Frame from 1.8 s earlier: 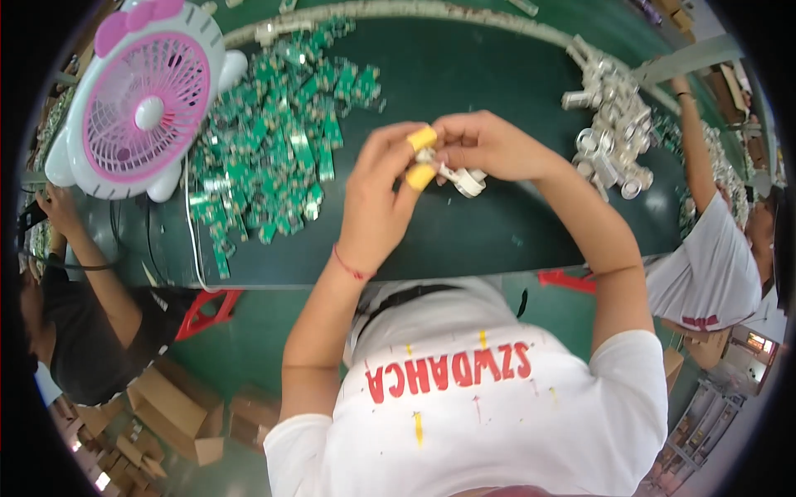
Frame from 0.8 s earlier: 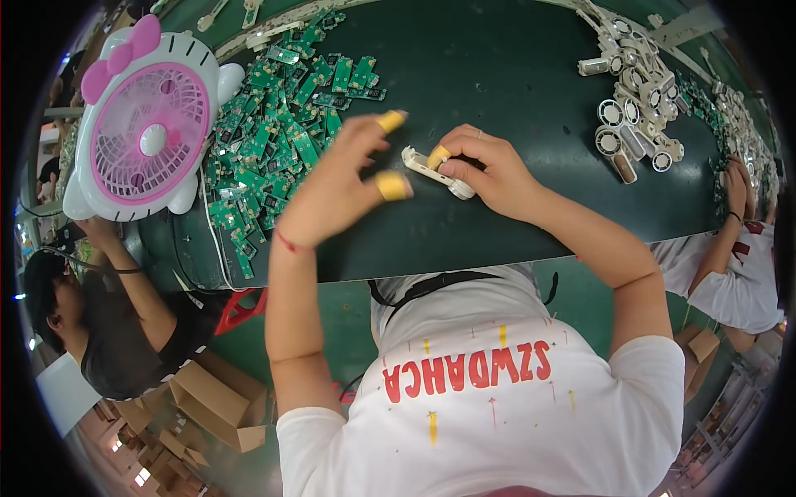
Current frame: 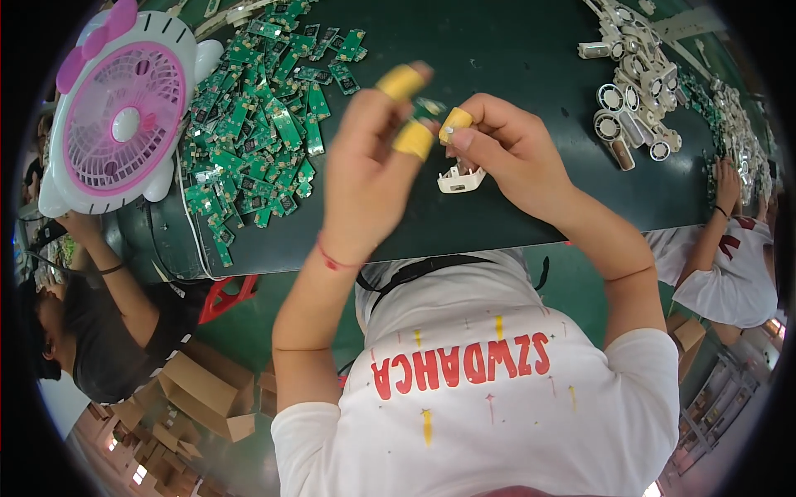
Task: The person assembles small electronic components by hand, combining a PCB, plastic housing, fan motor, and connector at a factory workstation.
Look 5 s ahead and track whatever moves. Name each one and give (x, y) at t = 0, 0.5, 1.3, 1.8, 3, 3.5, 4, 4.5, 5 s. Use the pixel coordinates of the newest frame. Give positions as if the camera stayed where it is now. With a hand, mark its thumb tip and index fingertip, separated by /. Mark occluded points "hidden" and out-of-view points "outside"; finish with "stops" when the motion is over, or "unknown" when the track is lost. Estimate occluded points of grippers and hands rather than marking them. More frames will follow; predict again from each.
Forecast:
white mini fan housing with motor: (461, 176) (437, 182) (409, 148) (426, 206) (400, 102) outside hidden hidden hidden
white mini fan housing with motor: (598, 50) (598, 50) (598, 50) (598, 50) (598, 50) (598, 53) (597, 57) (433, 139) (416, 168)
small green circuit board: (429, 108) (421, 127) (388, 90) hidden (413, 124) outside hidden hidden hidden
left hand: (421, 130)/(422, 71) (415, 146)/(434, 101) (400, 129)/(393, 55) (416, 142)/(436, 115) (395, 103)/(370, 51) (424, 111)/(369, 55) (455, 126)/(452, 78) (416, 137)/(414, 100) (350, 39)/(348, 21)
right hand: (449, 140)/(445, 144) (444, 137)/(450, 138) (441, 130)/(448, 119) (465, 138)/(441, 117) (420, 131)/(437, 102) outside (605, 63)/(596, 51) (433, 146)/(427, 127) (431, 153)/(424, 146)

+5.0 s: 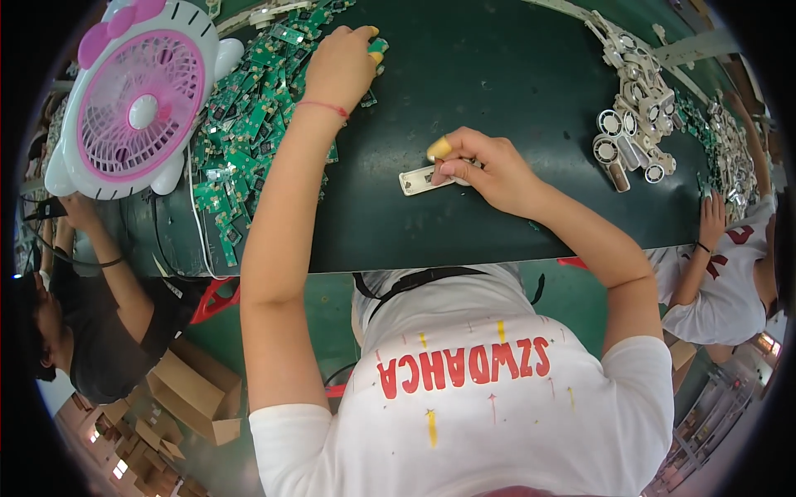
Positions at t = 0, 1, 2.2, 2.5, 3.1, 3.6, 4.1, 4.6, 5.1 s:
white mini fan housing with motor: (432, 179) (466, 194) (455, 178) (440, 208) (467, 129) (430, 134) (430, 94) outside outside
small green circuit board: (377, 48) (450, 132) (441, 123) (452, 133) (480, 162) (441, 159) (439, 125) outside outside
left hand: (372, 51)/(371, 33) (442, 154)/(459, 111) (415, 149)/(438, 128) (413, 144)/(441, 142) (426, 136)/(406, 73) (429, 120)/(402, 66) (413, 114)/(387, 62) (445, 128)/(394, 65) (465, 139)/(465, 95)
right hand: (443, 167)/(437, 160) (467, 140)/(457, 160) (433, 173)/(438, 166) (444, 195)/(443, 178) (457, 146)/(451, 126) (443, 150)/(445, 124) (430, 147)/(431, 152) outside/(488, 2) (596, 44)/(596, 33)

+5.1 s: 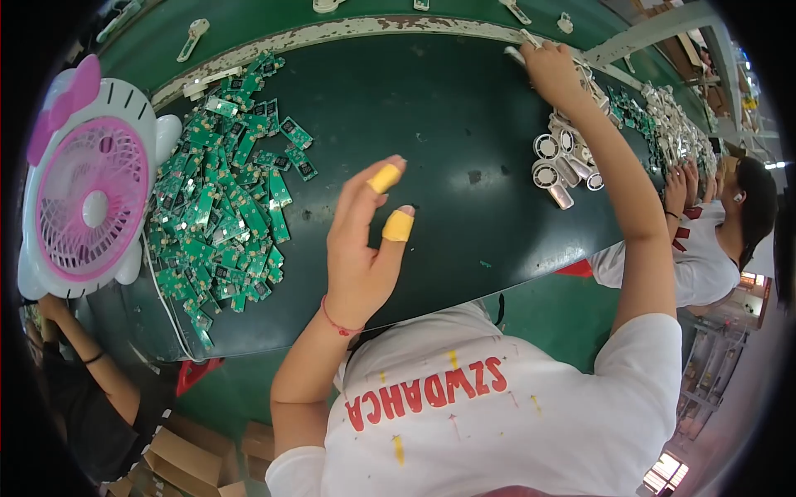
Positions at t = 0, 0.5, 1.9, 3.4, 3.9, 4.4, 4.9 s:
white mini fan housing with motor: (520, 56) (388, 262) (435, 283) (396, 261) (353, 238) (356, 236) (363, 231)
small green circuit board: (370, 14) (334, 2) stops
small green circuit board: hidden hidden (398, 230) (406, 237) (414, 234) (400, 231) (389, 259)
left hand: (405, 212)/(399, 169) (361, 232)/(354, 197) (382, 230)/(393, 188) (366, 210)/(406, 214) (343, 202)/(327, 164) (357, 208)/(326, 161) (363, 210)/(331, 152)
right hand: (525, 64)/(524, 52) (400, 246)/(391, 224) (411, 219)/(403, 226) (410, 232)/(416, 225) (432, 210)/(421, 178) (412, 217)/(397, 199) (397, 233)/(379, 198)

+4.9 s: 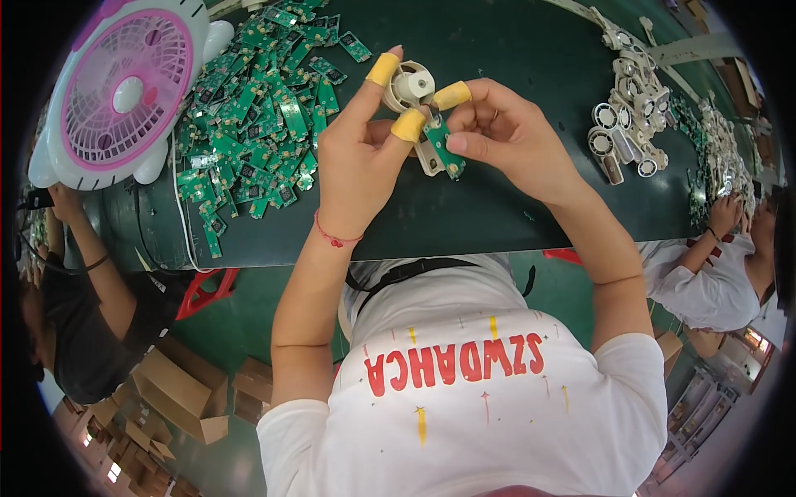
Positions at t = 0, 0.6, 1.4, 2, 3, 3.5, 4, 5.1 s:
white mini fan housing with motor: (420, 114) (420, 105) outside outside stops
white mini fan housing with motor: hidden hidden (604, 22) (548, 20) (473, 132) (493, 158) (379, 133) (424, 189)
small green circuit board: (444, 147) (434, 137) outside outside stops
small green circuit board: (354, 47) (354, 47) (354, 47) (354, 47) (354, 47) (379, 52) (410, 109) hidden
left hand: (417, 116)/(396, 53) (417, 94)/(395, 39) (453, 95)/(381, 29) (444, 135)/(453, 88) (399, 126)/(392, 86) (369, 66)/(375, 53) (391, 141)/(411, 91) (361, 132)/(374, 105)
right hand: (450, 141)/(437, 106) (440, 137)/(445, 101) outside/(494, 11) (518, 31)/(511, 30) (461, 119)/(446, 105) (466, 136)/(456, 133) (426, 116)/(419, 130) (392, 168)/(397, 164)

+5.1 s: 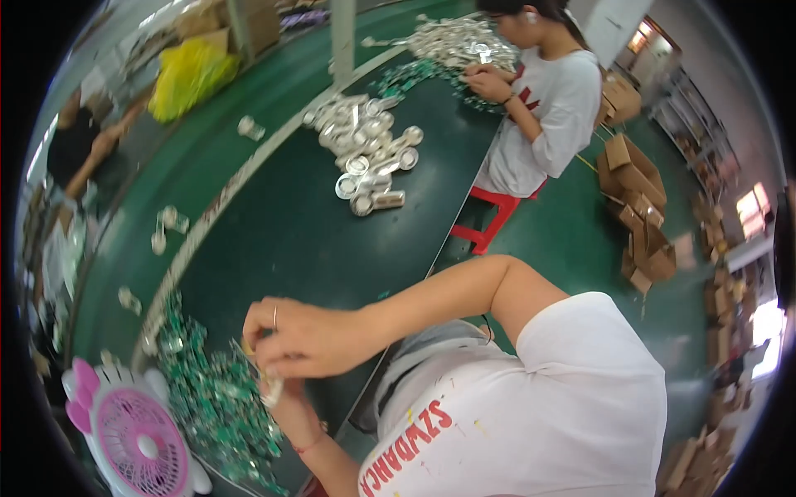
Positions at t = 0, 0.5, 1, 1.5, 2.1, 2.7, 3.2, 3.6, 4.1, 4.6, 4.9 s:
white mini fan housing with motor: (270, 385) (295, 337) (270, 336) (267, 342) (246, 323) (211, 172) stops
white mini fan housing with motor: hidden hidden hidden hidden hidden hidden hidden (276, 178) (257, 190) (257, 211) (250, 273)
small green circuit board: hidden hidden (319, 329) (305, 327) (302, 326) (258, 253) (233, 199) (220, 164) stops
pile of white and silver fan housings: (367, 147) (367, 147) (367, 147) (367, 147) (367, 147) (367, 147) (367, 147) (333, 175) (330, 187) (325, 206) (317, 198)
left hand: (263, 367)/(256, 344) (268, 355)/(262, 334) (293, 329)/(261, 309) (279, 323)/(243, 305) (276, 305)/(230, 297) (276, 320)/(242, 306) (318, 306)/(300, 281) (381, 283)/(358, 235) (368, 288)/(348, 251) (260, 216)/(252, 200) (259, 283)/(245, 263)
right hand: (277, 377)/(279, 371) (286, 329)/(277, 329) (311, 321)/(295, 315) (306, 324)/(290, 307) (293, 320)/(304, 314) (239, 121)/(260, 118) (407, 132)/(403, 112) (350, 194)/(341, 177) (328, 114)/(327, 105) (308, 141)/(294, 139) (341, 285)/(322, 280)

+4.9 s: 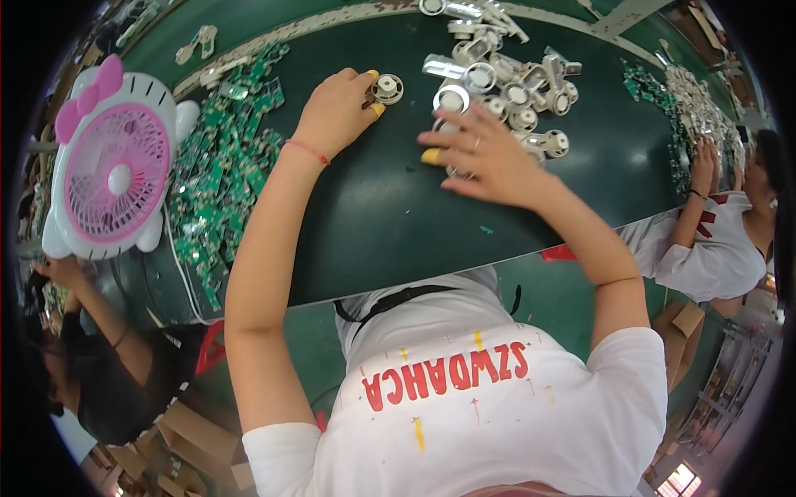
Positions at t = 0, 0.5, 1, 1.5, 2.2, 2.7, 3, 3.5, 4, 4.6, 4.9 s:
white mini fan housing with motor: (377, 91) (365, 225) (389, 221) (412, 215) (401, 240) (411, 238) (403, 243) (369, 240) (385, 213) (378, 195) (362, 159)
small green circuit board: hidden hidden (289, 137) (279, 121) (390, 191) (392, 195) (371, 211) hidden hidden (420, 213) (389, 190)
left hand: (374, 107)/(378, 79) (378, 230)/(360, 163) (271, 144)/(283, 130) (266, 130)/(273, 113) (378, 207)/(391, 175) (373, 213)/(392, 165) (372, 216)/(372, 174) (374, 203)/(401, 194) (369, 186)/(393, 172) (378, 195)/(361, 153) (359, 159)/(328, 114)
right hand: (451, 180)/(441, 160) (399, 222)/(380, 214) (395, 203)/(393, 198) (400, 184)/(394, 194) (396, 205)/(402, 208) (400, 197)/(398, 210) (380, 208)/(376, 218) (380, 230)/(383, 224) (399, 186)/(373, 175) (406, 203)/(392, 190) (388, 173)/(383, 153)

